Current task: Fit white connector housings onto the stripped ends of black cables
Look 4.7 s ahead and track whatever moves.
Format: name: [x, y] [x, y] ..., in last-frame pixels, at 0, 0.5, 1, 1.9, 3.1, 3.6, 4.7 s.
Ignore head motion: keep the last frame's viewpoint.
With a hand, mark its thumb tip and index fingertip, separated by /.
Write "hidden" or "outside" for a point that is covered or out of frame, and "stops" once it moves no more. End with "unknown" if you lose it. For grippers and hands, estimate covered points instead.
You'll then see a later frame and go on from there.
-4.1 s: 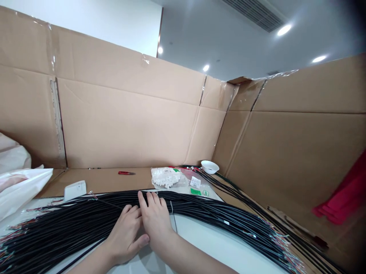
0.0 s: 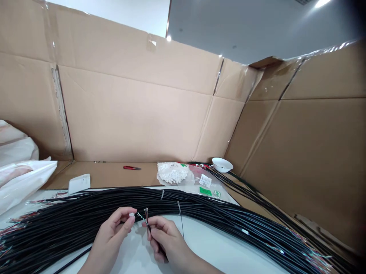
small white connector housing: [132, 215] [136, 234] [138, 236] [142, 249] hidden hidden hidden
left hand: [134, 216]/[136, 212] [136, 237]/[143, 234] [139, 235]/[146, 237] [141, 250]/[150, 250] [141, 253]/[150, 262] [139, 253]/[150, 259] [137, 253]/[147, 256]
right hand: [148, 226]/[144, 227] [149, 230]/[147, 231] [154, 222]/[154, 224] [150, 223]/[151, 224] [154, 219]/[153, 223] [151, 222]/[153, 227] [152, 221]/[151, 226]

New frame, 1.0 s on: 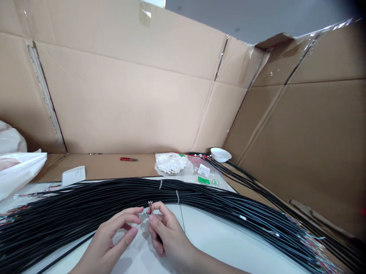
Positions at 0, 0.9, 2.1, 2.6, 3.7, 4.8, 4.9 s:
black cable with stripped wire ends: [150, 215] [148, 217] [150, 213] [149, 215] [149, 217] [152, 223] [152, 223]
small white connector housing: [134, 227] [139, 240] hidden hidden hidden [138, 238] [137, 231]
left hand: [136, 227]/[143, 228] [138, 241]/[148, 241] [138, 244]/[148, 251] [136, 243]/[148, 249] [134, 244]/[144, 246] [139, 239]/[145, 241] [139, 229]/[145, 236]
right hand: [151, 213]/[151, 215] [147, 214]/[148, 214] [151, 210]/[151, 213] [148, 213]/[150, 217] [149, 212]/[149, 216] [144, 225]/[145, 229] [145, 224]/[146, 229]

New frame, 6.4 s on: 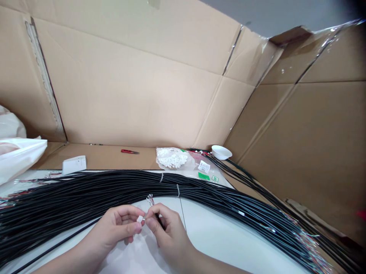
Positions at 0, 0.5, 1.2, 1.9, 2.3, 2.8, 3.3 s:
black cable with stripped wire ends: [158, 219] [157, 219] [157, 221] [157, 227] [158, 226] [155, 228] [155, 229]
small white connector housing: [140, 219] [138, 220] [139, 221] [140, 230] [140, 228] [140, 228] [140, 233]
left hand: [144, 222]/[146, 218] [146, 223]/[143, 219] [146, 227]/[143, 221] [147, 238]/[143, 235] [147, 235]/[143, 232] [147, 235]/[142, 232] [146, 242]/[142, 238]
right hand: [148, 220]/[146, 224] [147, 220]/[146, 225] [146, 224]/[144, 228] [147, 229]/[143, 235] [144, 229]/[142, 232] [146, 228]/[143, 235] [146, 236]/[144, 242]

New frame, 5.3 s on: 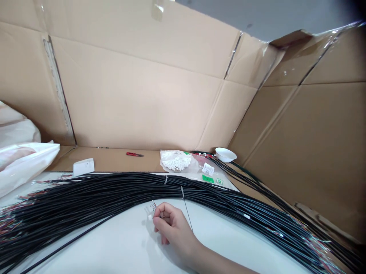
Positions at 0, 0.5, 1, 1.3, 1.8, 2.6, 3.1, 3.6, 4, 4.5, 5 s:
black cable with stripped wire ends: [156, 213] [158, 213] [158, 212] [155, 218] [154, 221] [153, 227] [155, 227] [156, 222] [154, 220] [154, 222] [159, 224]
small white connector housing: [149, 218] [151, 217] [150, 220] [146, 226] [143, 231] [141, 234] [143, 234] [145, 228] [147, 229] [145, 228] [143, 230]
right hand: [152, 221]/[155, 222] [155, 222]/[156, 220] [157, 215]/[159, 206] [156, 212]/[157, 211] [153, 214]/[152, 223] [152, 213]/[153, 225] [153, 212]/[155, 217] [156, 211]/[152, 215] [155, 210]/[155, 215] [151, 228]/[153, 225] [149, 225]/[151, 226]

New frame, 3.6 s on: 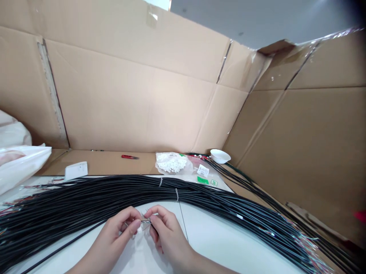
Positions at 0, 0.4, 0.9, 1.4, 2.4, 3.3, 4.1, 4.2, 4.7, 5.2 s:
black cable with stripped wire ends: [150, 225] [148, 222] [147, 225] [153, 227] [148, 222] [157, 229] [151, 222] [151, 222] stops
small white connector housing: [139, 231] [141, 231] [139, 231] [137, 233] [141, 223] [141, 223] [140, 224] [140, 226] stops
left hand: [142, 219]/[142, 229] [143, 220]/[144, 230] [143, 217]/[143, 227] [138, 214]/[140, 214] [146, 226]/[145, 221] [145, 225]/[145, 222] [144, 229]/[143, 223] [144, 229]/[143, 224] [145, 230]/[143, 226] [145, 231]/[142, 227]
right hand: [150, 213]/[146, 218] [149, 212]/[149, 217] [144, 230]/[146, 227] [143, 228]/[145, 229] [149, 218]/[151, 221] [155, 227]/[149, 227] [154, 228]/[149, 228] [154, 227]/[149, 229] [153, 230]/[148, 230] [153, 231]/[148, 231]

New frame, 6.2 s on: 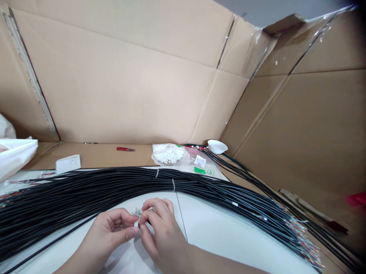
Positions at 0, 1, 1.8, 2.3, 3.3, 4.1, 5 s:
small white connector housing: [136, 225] [137, 222] [137, 227] [136, 225] [132, 219] stops
left hand: [141, 228]/[137, 226] [141, 225]/[140, 220] [143, 227]/[133, 225] [142, 226]/[140, 218] [138, 218]/[133, 219] [137, 220]/[136, 219] [134, 219]/[142, 215]
right hand: [146, 225]/[141, 227] [144, 219]/[145, 202] [147, 210]/[146, 204] [143, 222]/[137, 219] [150, 219]/[144, 217] [145, 222]/[138, 228] [144, 221]/[141, 226]

